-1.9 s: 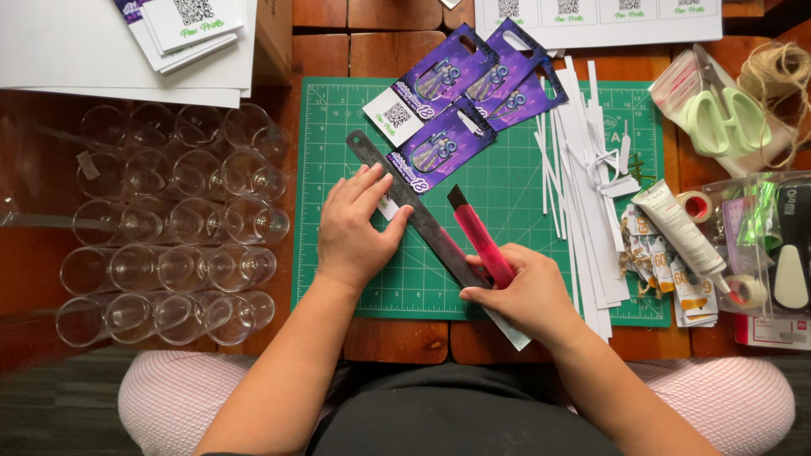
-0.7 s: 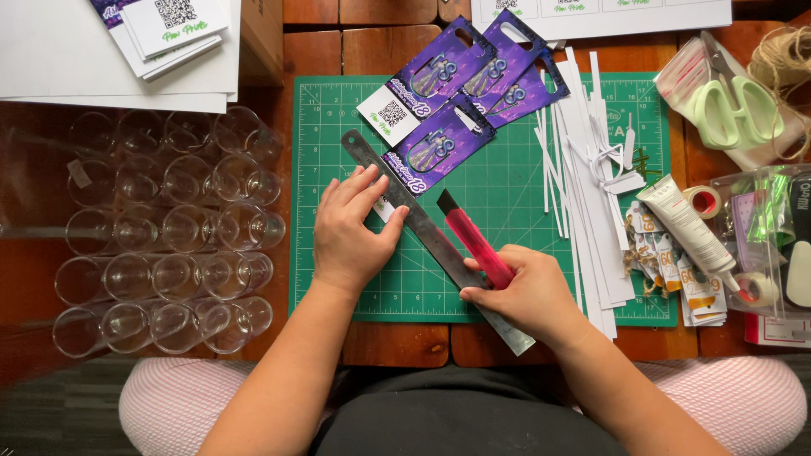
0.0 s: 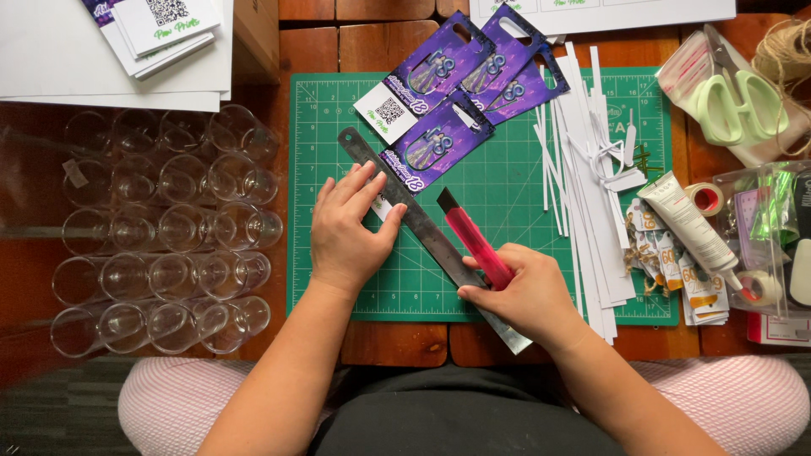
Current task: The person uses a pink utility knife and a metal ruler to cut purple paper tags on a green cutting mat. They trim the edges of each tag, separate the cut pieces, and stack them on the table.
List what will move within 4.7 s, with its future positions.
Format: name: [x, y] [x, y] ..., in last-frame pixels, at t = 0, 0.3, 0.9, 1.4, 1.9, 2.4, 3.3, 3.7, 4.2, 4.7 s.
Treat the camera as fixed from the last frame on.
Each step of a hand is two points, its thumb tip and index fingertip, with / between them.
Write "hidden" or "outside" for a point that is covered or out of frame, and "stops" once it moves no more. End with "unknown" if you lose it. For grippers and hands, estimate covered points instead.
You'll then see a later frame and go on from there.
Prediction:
pink utility knife: [476, 241] [475, 241] [472, 242] [471, 243] [471, 243] [469, 243] [470, 242] [468, 245] [469, 242] [457, 208]
right hand: [465, 295]/[468, 266] [466, 293]/[468, 265] [463, 294]/[467, 266] [462, 294]/[470, 271] [462, 295]/[470, 272] [462, 294]/[470, 272] [463, 293]/[470, 271] [461, 292]/[470, 272] [463, 292]/[473, 273] [456, 234]/[456, 202]

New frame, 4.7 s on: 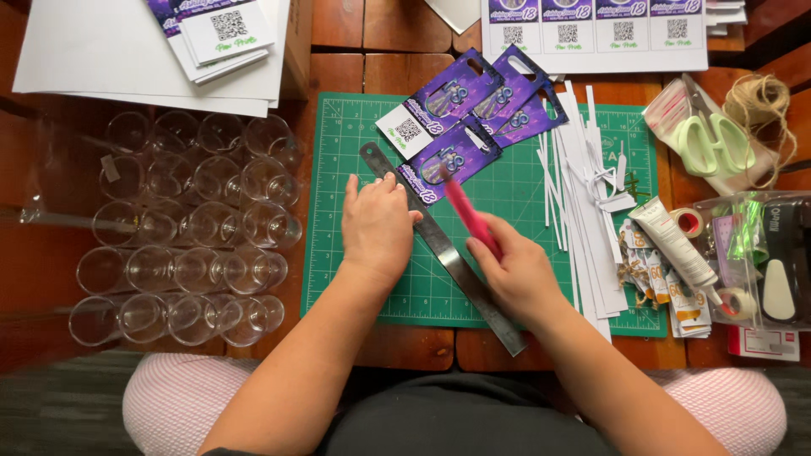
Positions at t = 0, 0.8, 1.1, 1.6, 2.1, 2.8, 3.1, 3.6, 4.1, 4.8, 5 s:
pink utility knife: [470, 218] [419, 204] [419, 204] [440, 236] [479, 238] [724, 232] [745, 228] outside outside stops
left hand: [423, 214]/[401, 187] [417, 213]/[405, 185] [418, 214]/[406, 188] [420, 214]/[403, 188] [417, 213]/[402, 189] [401, 210]/[395, 192] [404, 210]/[399, 194] [400, 207]/[393, 188] [400, 208]/[392, 192] [408, 219]/[394, 191] [400, 208]/[385, 188]
right hand: [468, 242]/[468, 213] [428, 224]/[416, 185] [428, 226]/[415, 189] [458, 257]/[442, 220] [487, 263]/[481, 216] [761, 223]/[694, 233] [741, 219]/[704, 228] outside [477, 298]/[495, 237] [478, 289]/[468, 238] [474, 287]/[465, 262]

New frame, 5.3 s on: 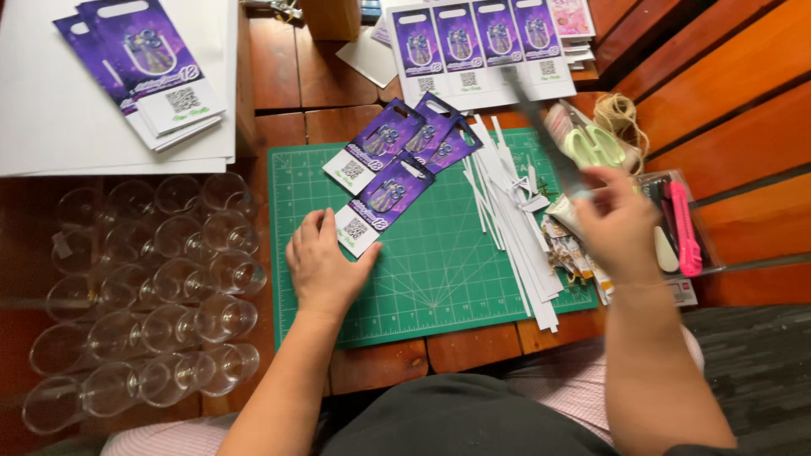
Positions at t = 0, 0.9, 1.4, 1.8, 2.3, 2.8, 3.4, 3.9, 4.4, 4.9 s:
purple paper tag: [381, 203] [419, 172] [420, 191] [417, 188] [426, 207] [440, 230] [445, 230] [472, 221] [436, 159] [379, 166]
purple paper tag: [375, 146] [375, 146] [375, 146] [375, 146] [375, 146] [375, 146] [375, 146] [371, 141] [360, 156] [336, 133]
left hand: [376, 249]/[329, 213] [411, 231]/[381, 189] [421, 239]/[408, 194] [419, 230]/[413, 198] [414, 221]/[415, 209] [441, 223]/[434, 218] [421, 220]/[426, 192] [398, 161]/[391, 141] [355, 185]/[341, 185] [306, 202]/[313, 205]
right hand: [572, 204]/[580, 175] [472, 236]/[478, 194] [442, 237]/[441, 198] [438, 224]/[436, 195] [442, 216]/[440, 204] [444, 224]/[450, 216] [475, 187]/[466, 176] [514, 203]/[510, 195] [465, 173]/[474, 166] [355, 159]/[360, 153]

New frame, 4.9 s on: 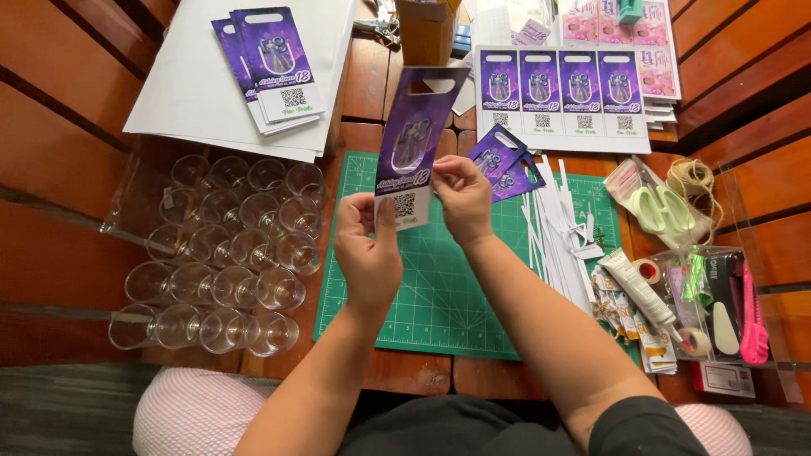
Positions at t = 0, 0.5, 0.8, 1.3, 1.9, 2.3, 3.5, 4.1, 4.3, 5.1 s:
purple paper tag: [448, 182] [396, 178] [396, 178] [396, 178] [396, 178] [396, 178] hidden hidden hidden hidden
purple paper tag: [414, 147] [447, 171] [485, 180] [479, 187] [481, 215] [481, 182] [378, 167] stops
purple paper tag: [489, 157] [489, 157] [489, 157] [489, 157] [489, 157] [489, 157] [474, 166] [479, 185] [483, 191] [475, 207]
left hand: [383, 199]/[387, 203] [436, 204]/[432, 207] [468, 239]/[469, 194] [467, 229]/[472, 211] [473, 234]/[469, 225] [483, 233]/[475, 206] [391, 205]/[367, 173] [466, 231]/[466, 201] [456, 240]/[468, 204] [469, 229]/[469, 223]
right hand: [426, 173]/[432, 169] [459, 220]/[473, 184] [481, 236]/[496, 196] [487, 233]/[492, 209] [490, 235]/[493, 224] [501, 229]/[514, 204] [469, 216]/[469, 209] [496, 232]/[512, 206] [492, 239]/[503, 206] [492, 233]/[494, 223]

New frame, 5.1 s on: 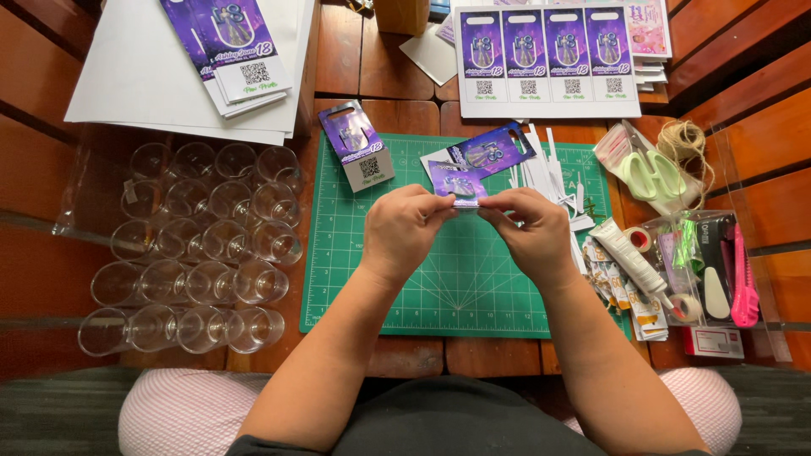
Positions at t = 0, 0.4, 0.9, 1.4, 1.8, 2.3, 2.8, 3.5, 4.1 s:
purple paper tag: [457, 185] [418, 112] [352, 138] [353, 144] [353, 144] [353, 144] [353, 144] hidden hidden
purple paper tag: [483, 155] [483, 155] [477, 151] [466, 155] [447, 158] [453, 166] [455, 178] [351, 144] [477, 122]
left hand: [453, 208]/[453, 202] [415, 171]/[405, 137] [407, 195]/[392, 170] [404, 185]/[400, 173] [441, 207]/[435, 174] [444, 211]/[448, 185] [448, 205]/[449, 196] [386, 194]/[356, 164] outside
right hand: [478, 210]/[480, 201] [488, 201]/[496, 177] [438, 183]/[448, 148] [448, 183]/[441, 175] [469, 206]/[478, 181] [469, 214]/[478, 186] [472, 206]/[476, 193] [457, 245]/[458, 229] [522, 258]/[521, 255]

